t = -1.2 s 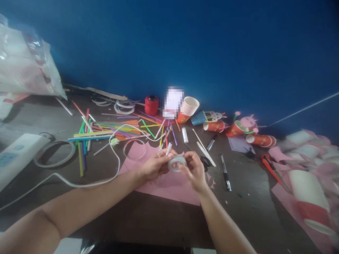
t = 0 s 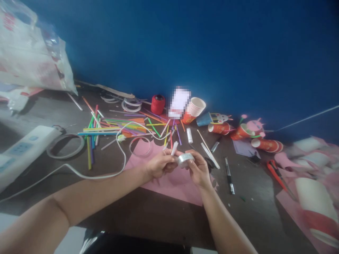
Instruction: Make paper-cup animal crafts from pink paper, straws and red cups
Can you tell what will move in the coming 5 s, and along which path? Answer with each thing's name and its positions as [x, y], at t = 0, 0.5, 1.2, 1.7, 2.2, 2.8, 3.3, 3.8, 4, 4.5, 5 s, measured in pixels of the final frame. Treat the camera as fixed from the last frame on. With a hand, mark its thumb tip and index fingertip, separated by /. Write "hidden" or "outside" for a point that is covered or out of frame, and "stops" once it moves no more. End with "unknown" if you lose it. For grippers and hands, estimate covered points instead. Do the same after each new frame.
left hand: [178, 160]/[183, 159] [178, 160]/[177, 159] [178, 160]/[177, 160] [177, 160]/[177, 160] [178, 161]/[180, 160] [179, 161]/[181, 160] [178, 161]/[180, 159] [179, 162]/[181, 159] [179, 162]/[180, 159] [180, 157]/[182, 152] [185, 161]/[183, 159]

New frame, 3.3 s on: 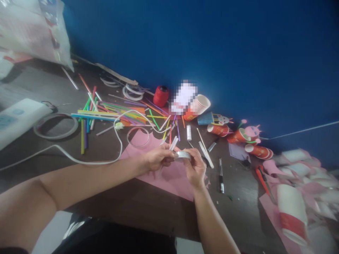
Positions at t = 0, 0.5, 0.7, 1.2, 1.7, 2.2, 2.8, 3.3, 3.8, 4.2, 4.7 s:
roll of clear tape: [183, 156] [183, 156] [183, 155] [185, 154] [182, 151] [181, 148] [183, 148] stops
left hand: [177, 157]/[179, 154] [178, 158]/[180, 155] [177, 157]/[178, 154] [180, 152]/[181, 148] [184, 157]/[181, 154] [183, 157]/[178, 154] [182, 157]/[181, 153] [183, 159]/[179, 155] [182, 154]/[176, 152] stops
right hand: [184, 158]/[183, 152] [185, 157]/[184, 152] [184, 157]/[184, 152] [187, 157]/[187, 152] [180, 156]/[186, 156] [186, 158]/[186, 151] [190, 156]/[188, 156] [193, 159]/[190, 158] [191, 155]/[188, 150] [194, 155]/[190, 156] [191, 157]/[188, 158]

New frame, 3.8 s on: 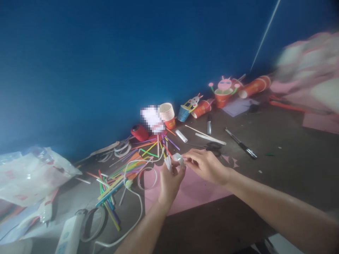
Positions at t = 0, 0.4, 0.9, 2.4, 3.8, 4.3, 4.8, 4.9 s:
roll of clear tape: [178, 160] [179, 161] [179, 159] [193, 168] [193, 173] stops
bunch of white straws: [168, 164] [171, 165] [170, 164] [174, 168] [174, 181] [174, 179] [176, 173] [176, 175]
left hand: [184, 165]/[179, 167] [186, 167]/[180, 166] [185, 167]/[180, 168] [172, 157]/[180, 165] [181, 165]/[180, 173] [180, 164]/[180, 172] [180, 163]/[181, 175] [182, 164]/[181, 175]
right hand: [187, 161]/[183, 159] [189, 159]/[188, 163] [189, 163]/[188, 166] [192, 158]/[190, 159] [189, 161]/[189, 164] [188, 162]/[189, 166] stops

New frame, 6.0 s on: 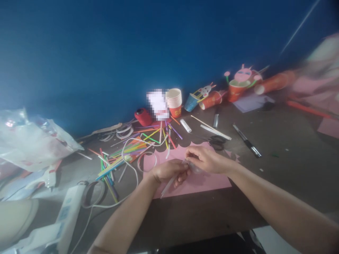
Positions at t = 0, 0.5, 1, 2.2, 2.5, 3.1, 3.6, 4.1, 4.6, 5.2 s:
roll of clear tape: [194, 167] [195, 165] [192, 160] [190, 162] [191, 159] [191, 164] [191, 164] [190, 164] [187, 164] [187, 165]
bunch of white straws: [171, 183] [172, 176] [173, 171] [171, 174] [173, 164] [167, 155] [167, 156] [182, 157] [181, 160] [180, 153]
left hand: [189, 166]/[189, 175] [187, 161]/[191, 167] [184, 156]/[187, 159] [182, 154]/[183, 159] [184, 157]/[186, 162] [182, 160]/[187, 164] [185, 162]/[187, 167] [182, 154]/[185, 158] [186, 154]/[179, 162] [184, 157]/[178, 163]
right hand: [190, 159]/[190, 161] [190, 156]/[191, 160] [192, 151]/[188, 151] [188, 154]/[188, 157] [188, 151]/[184, 151] [189, 154]/[188, 156] [186, 154]/[187, 156] [187, 153]/[188, 157] [187, 153]/[188, 154] [185, 157]/[187, 157]

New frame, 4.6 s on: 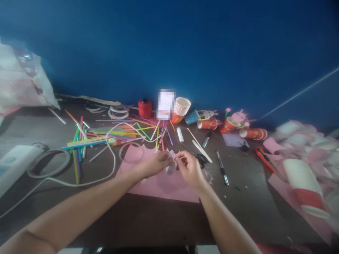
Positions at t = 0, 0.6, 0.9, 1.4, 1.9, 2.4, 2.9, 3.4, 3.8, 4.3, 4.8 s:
bunch of white straws: [169, 163] [170, 157] [170, 156] [170, 156] [173, 156] [172, 157] stops

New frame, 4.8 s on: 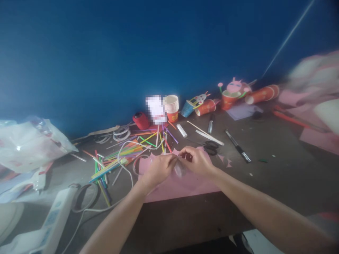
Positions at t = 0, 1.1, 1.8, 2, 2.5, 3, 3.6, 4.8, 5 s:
roll of clear tape: [179, 169] [179, 165] [181, 165] [180, 166] [182, 164] stops
left hand: [177, 159]/[178, 164] [175, 159]/[173, 164] [176, 160]/[173, 164] [176, 160]/[174, 165] [176, 160]/[175, 165] [176, 162]/[176, 166] [179, 163]/[183, 155] [176, 163]/[182, 159] [177, 163]/[182, 159]
right hand: [179, 158]/[181, 159] [180, 160]/[179, 160] [180, 161]/[181, 162] [179, 161]/[181, 162] [180, 160]/[181, 162] [179, 161]/[181, 165] [181, 154]/[186, 159] [182, 155]/[189, 159] [182, 155]/[189, 159]

